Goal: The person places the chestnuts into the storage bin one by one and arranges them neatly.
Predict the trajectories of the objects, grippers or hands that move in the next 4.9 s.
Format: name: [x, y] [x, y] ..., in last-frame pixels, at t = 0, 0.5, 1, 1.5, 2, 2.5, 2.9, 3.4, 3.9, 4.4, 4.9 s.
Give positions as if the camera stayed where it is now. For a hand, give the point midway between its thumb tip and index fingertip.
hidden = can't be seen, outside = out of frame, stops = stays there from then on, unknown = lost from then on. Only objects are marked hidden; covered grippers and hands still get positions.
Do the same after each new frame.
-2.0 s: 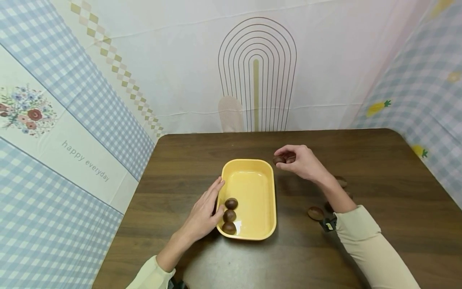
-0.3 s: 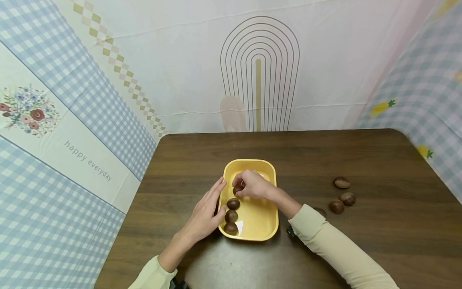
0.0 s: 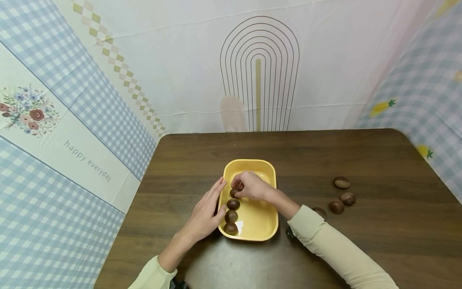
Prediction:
right hand: [236, 191] [234, 191] [237, 184] [248, 176] [273, 163] [311, 160] [333, 166] [340, 174] stops

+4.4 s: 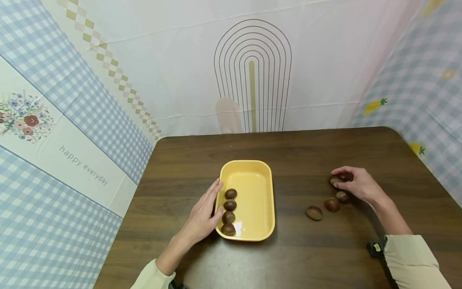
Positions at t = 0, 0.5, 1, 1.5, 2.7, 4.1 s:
brown chestnut: [336, 181] [336, 179] [329, 170] [314, 163] [257, 166] [235, 183]
right hand: [333, 178] [333, 175] [326, 168] [311, 161] [255, 166] [233, 183]

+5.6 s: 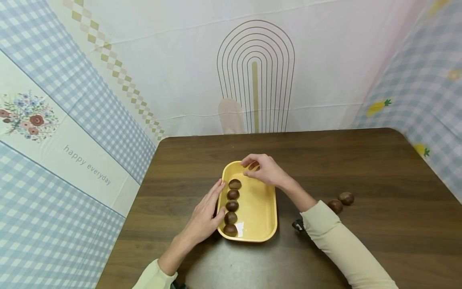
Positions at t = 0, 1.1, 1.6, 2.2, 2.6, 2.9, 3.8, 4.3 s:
brown chestnut: [317, 214] [317, 214] [317, 214] [317, 214] [316, 214] [315, 215] [313, 213] [301, 202]
right hand: [245, 170] [295, 175] [315, 187] [315, 203] [314, 209] [313, 212] [312, 211] [300, 200]

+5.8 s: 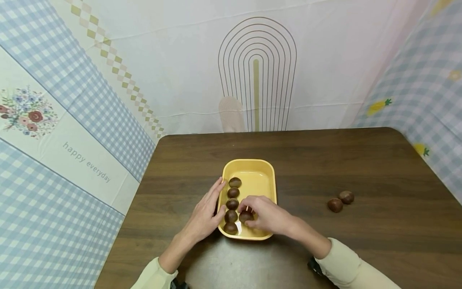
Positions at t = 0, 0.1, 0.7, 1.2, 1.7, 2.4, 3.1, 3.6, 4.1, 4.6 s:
brown chestnut: [246, 218] [246, 219] [245, 229] stops
right hand: [245, 218] [245, 220] [243, 228] [242, 217] [246, 203] [285, 183] [332, 186] [333, 194] [331, 204] [329, 208]

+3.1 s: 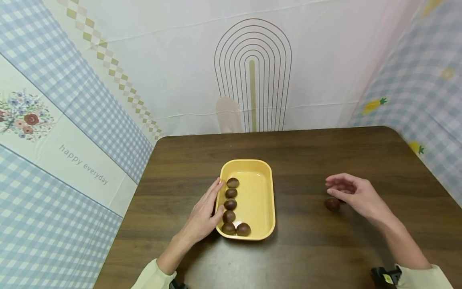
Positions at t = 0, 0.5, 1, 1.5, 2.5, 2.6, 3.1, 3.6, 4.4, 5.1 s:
reddish-brown chestnut: [332, 204] [332, 204] [330, 207] [329, 207] [324, 200] [322, 198] [307, 190] [276, 187] [246, 201] [241, 214]
right hand: [329, 185] [330, 193] [328, 203] [326, 207] [322, 199] [320, 197] [304, 189] [275, 187] [245, 201] [239, 213]

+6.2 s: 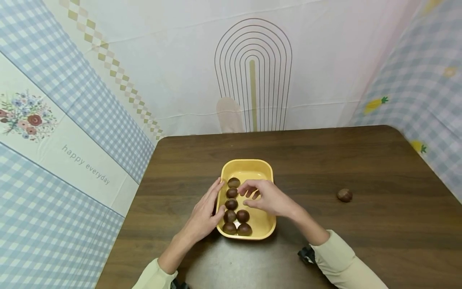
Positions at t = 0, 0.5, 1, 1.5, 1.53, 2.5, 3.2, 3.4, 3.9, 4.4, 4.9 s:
brown chestnut: [344, 195] [344, 195] [344, 195] [344, 195] [344, 195] [343, 194] [342, 196] [342, 197] [342, 197] [337, 193] [319, 186]
right hand: [243, 199] [267, 186] [315, 175] [337, 179] [337, 179] [341, 190] [340, 193] [340, 194] [339, 195] [334, 191] [315, 185]

